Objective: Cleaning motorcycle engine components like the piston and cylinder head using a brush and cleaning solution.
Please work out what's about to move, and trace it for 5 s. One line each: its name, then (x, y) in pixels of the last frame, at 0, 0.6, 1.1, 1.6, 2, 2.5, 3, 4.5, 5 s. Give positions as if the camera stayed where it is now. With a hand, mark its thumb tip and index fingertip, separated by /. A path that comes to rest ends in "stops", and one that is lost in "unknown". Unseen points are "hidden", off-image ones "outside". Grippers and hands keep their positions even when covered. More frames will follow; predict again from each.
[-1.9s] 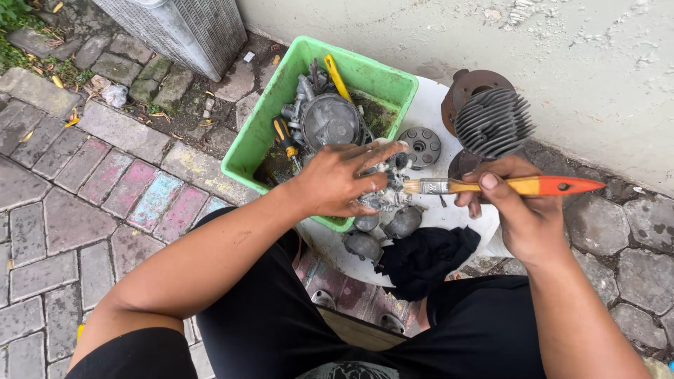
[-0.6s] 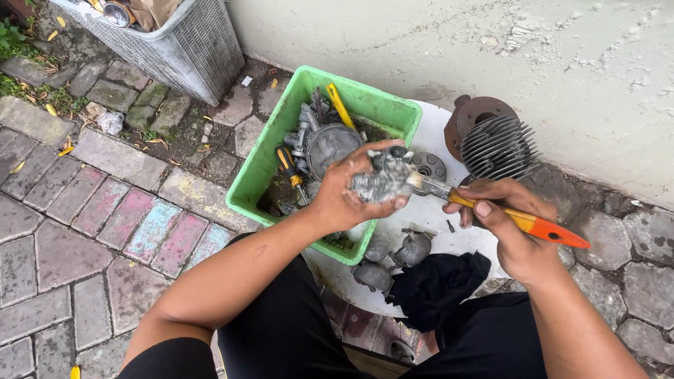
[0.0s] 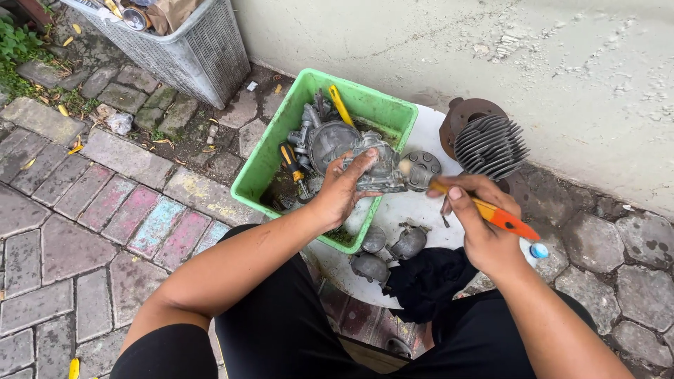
orange-handled paintbrush: (470, 203) (413, 227) (409, 227) (406, 232) (407, 227) (463, 219) (418, 272) (359, 241) (336, 232)
grey metal carburetor body: (375, 166) (375, 160) (372, 156) (371, 157) (375, 158) (419, 187) (434, 218) (363, 192) (335, 178)
plastic soap bottle with blue cap: (526, 253) (526, 253) (526, 253) (526, 253) (526, 253) (526, 253) (526, 253) hidden (656, 205)
left hand: (369, 155)/(355, 154) (366, 144)/(358, 151) (364, 140)/(351, 149) (365, 135)/(356, 144) (367, 140)/(357, 148) (406, 170)/(408, 168) (431, 199)/(422, 203) (357, 172)/(358, 170) (326, 163)/(322, 166)
right hand: (445, 196)/(432, 191) (398, 215)/(396, 213) (400, 211)/(399, 206) (388, 220)/(384, 215) (396, 215)/(393, 213) (458, 213)/(453, 203) (418, 281)/(420, 270) unknown

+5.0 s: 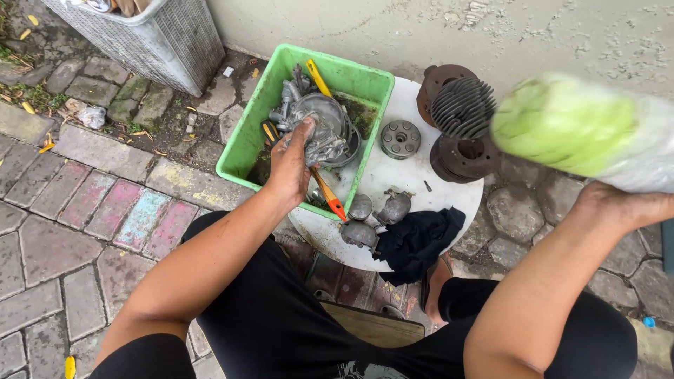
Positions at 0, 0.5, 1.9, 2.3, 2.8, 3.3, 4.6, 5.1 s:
orange-handled paintbrush: (325, 191) (307, 178) (333, 193) (331, 201) (339, 194) (338, 193) (335, 200) (335, 190)
grey metal carburetor body: (321, 138) (296, 126) (338, 142) (339, 152) (349, 147) (349, 148) (355, 159) (341, 142)
plastic soap bottle with blue cap: (611, 137) (568, 105) (477, 56) (454, 137) (454, 132) (453, 136) (463, 135) (455, 143)
left hand: (312, 121)/(308, 129) (284, 110)/(279, 125) (330, 128)/(323, 132) (337, 134)/(336, 140) (347, 130)/(338, 136) (346, 128)/(337, 136) (356, 144)/(345, 144) (335, 123)/(328, 128)
right hand: (636, 141)/(673, 115) (558, 111)/(600, 66) (465, 64)/(499, 27) (456, 153)/(453, 131) (459, 146)/(450, 127) (467, 147)/(449, 127) (467, 143)/(459, 128) (463, 151)/(455, 139)

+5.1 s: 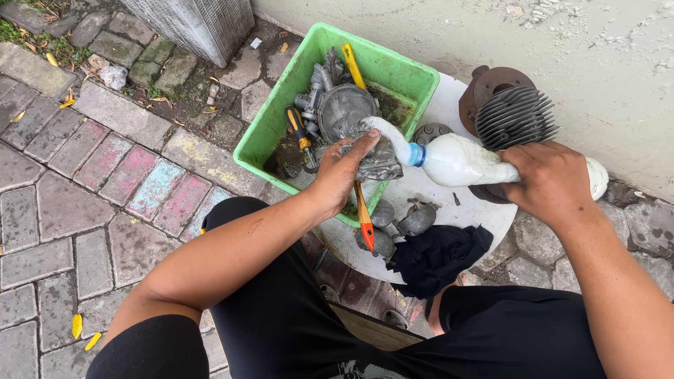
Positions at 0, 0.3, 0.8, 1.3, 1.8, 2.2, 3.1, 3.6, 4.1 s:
orange-handled paintbrush: (362, 208) (363, 212) (364, 200) (358, 198) (360, 207) (364, 212) (365, 204) (351, 213) (351, 219)
grey metal carburetor body: (376, 155) (376, 157) (361, 141) (357, 141) (373, 150) (379, 160) (367, 148) (379, 163) (386, 175)
plastic soap bottle with blue cap: (505, 168) (498, 168) (486, 175) (496, 173) (500, 172) (499, 176) (483, 196) (503, 183) (514, 179)
left hand: (373, 136)/(362, 135) (376, 137)/(360, 138) (362, 123)/(346, 131) (354, 120)/(352, 126) (367, 130)/(367, 135) (378, 141)/(364, 143) (367, 130)/(354, 133) (380, 147)/(368, 144) (386, 158)/(379, 156)
right hand: (512, 177)/(506, 163) (505, 177)/(506, 168) (491, 183)/(491, 174) (493, 180)/(498, 170) (502, 179)/(504, 169) (501, 183)/(505, 176) (494, 208)/(485, 194) (510, 194)/(511, 186) (513, 187)/(515, 180)

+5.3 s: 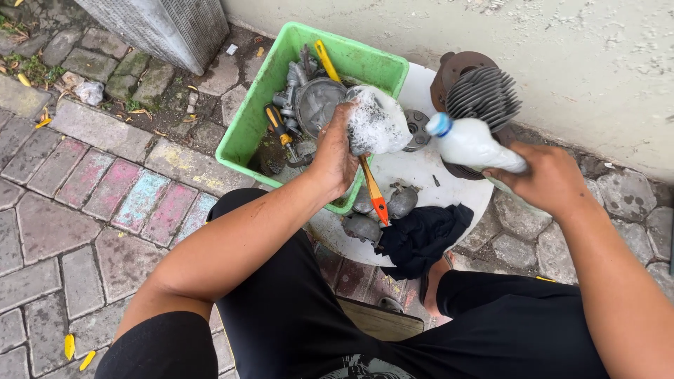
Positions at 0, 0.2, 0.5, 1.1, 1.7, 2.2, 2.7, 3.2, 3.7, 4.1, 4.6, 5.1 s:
orange-handled paintbrush: (372, 184) (391, 193) (407, 209) (378, 213) (426, 157) (532, 136) (438, 119) (471, 129) (464, 145) (446, 140) (441, 141) (439, 135)
grey metal carburetor body: (375, 122) (401, 129) (422, 150) (386, 153) (404, 102) (389, 142) (373, 136) (398, 150) (406, 157) (395, 156) (389, 153) (391, 140)
plastic soap bottle with blue cap: (505, 158) (557, 170) (556, 204) (509, 222) (501, 218) stops
left hand: (349, 102)/(364, 101) (379, 109)/(392, 109) (405, 128)/(414, 125) (361, 137)/(377, 140) (364, 87)/(394, 83) (362, 125)/(401, 116) (352, 113)/(385, 114) (383, 125)/(405, 127) (393, 133)/(407, 136) (381, 130)/(394, 134) (375, 127)/(391, 129) (369, 122)/(379, 125)
right hand: (491, 176)/(502, 154) (542, 179)/(560, 163) (545, 208)/(571, 197) (501, 234)/(529, 235) (416, 159)/(428, 152) (538, 131)/(530, 132) (432, 118)/(432, 116) (459, 125)/(455, 131) (458, 136)/(456, 139) (439, 133)/(441, 138) (436, 132)/(433, 143) (426, 136)/(428, 136)

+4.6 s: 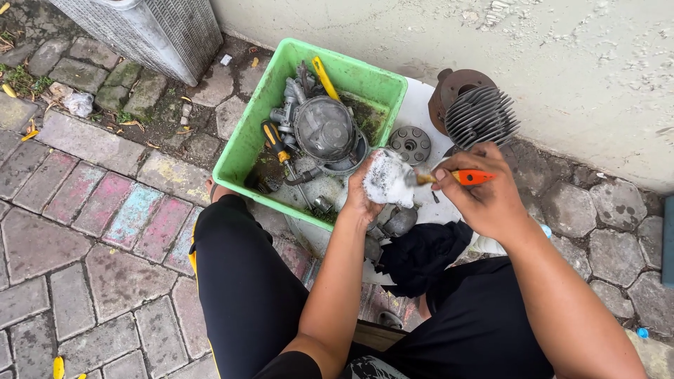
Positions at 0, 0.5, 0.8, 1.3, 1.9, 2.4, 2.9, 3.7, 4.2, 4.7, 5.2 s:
orange-handled paintbrush: (444, 178) (443, 172) (430, 186) (431, 188) (439, 195) (441, 177) (455, 171) (459, 178) (467, 167) (445, 181) (439, 191)
grey metal carburetor body: (389, 179) (390, 164) (381, 161) (378, 158) (378, 158) (380, 159) (383, 161) (382, 178) (383, 178) (393, 180) (388, 167)
left hand: (375, 153)/(390, 155) (368, 148)/(378, 149) (360, 151)/(372, 150) (352, 147)/(368, 146) (349, 147)/(369, 147) (354, 148)/(372, 148) (354, 152)/(373, 148) (360, 155)/(387, 157) (363, 156)/(383, 156) (377, 161)/(370, 151) (375, 150)/(358, 147)
right hand: (439, 169)/(437, 180) (430, 173)/(431, 173) (419, 186)/(424, 191) (421, 192)/(422, 195) (432, 192)/(431, 194) (435, 173)/(435, 178) (453, 166)/(449, 173) (454, 167)/(444, 174) (465, 164)/(455, 167) (433, 183)/(434, 187) (431, 181)/(431, 190)

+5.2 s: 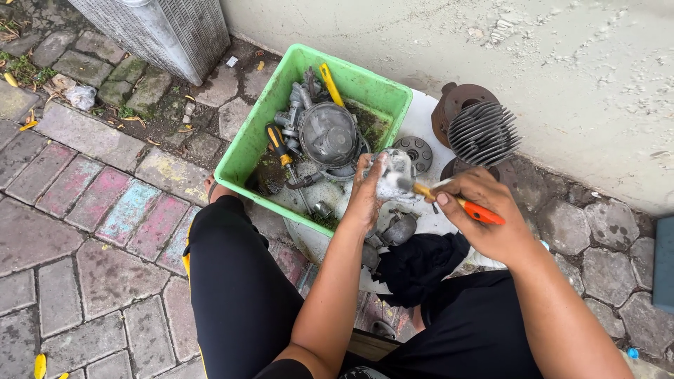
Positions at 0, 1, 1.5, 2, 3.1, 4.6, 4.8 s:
orange-handled paintbrush: (447, 201) (434, 198) (420, 205) (441, 189) (475, 181) (467, 191) (472, 197)
left hand: (382, 157)/(363, 154) (371, 150)/(367, 156) (370, 163)/(373, 161) (370, 164)/(374, 160) (367, 161)/(391, 167) (368, 163)/(382, 165) (364, 161)/(385, 164)
right hand: (439, 191)/(439, 199) (424, 197)/(431, 207) (408, 205)/(412, 208) (434, 188)/(434, 197) (463, 179)/(453, 178) (455, 181)/(450, 188) (458, 192)/(455, 198)

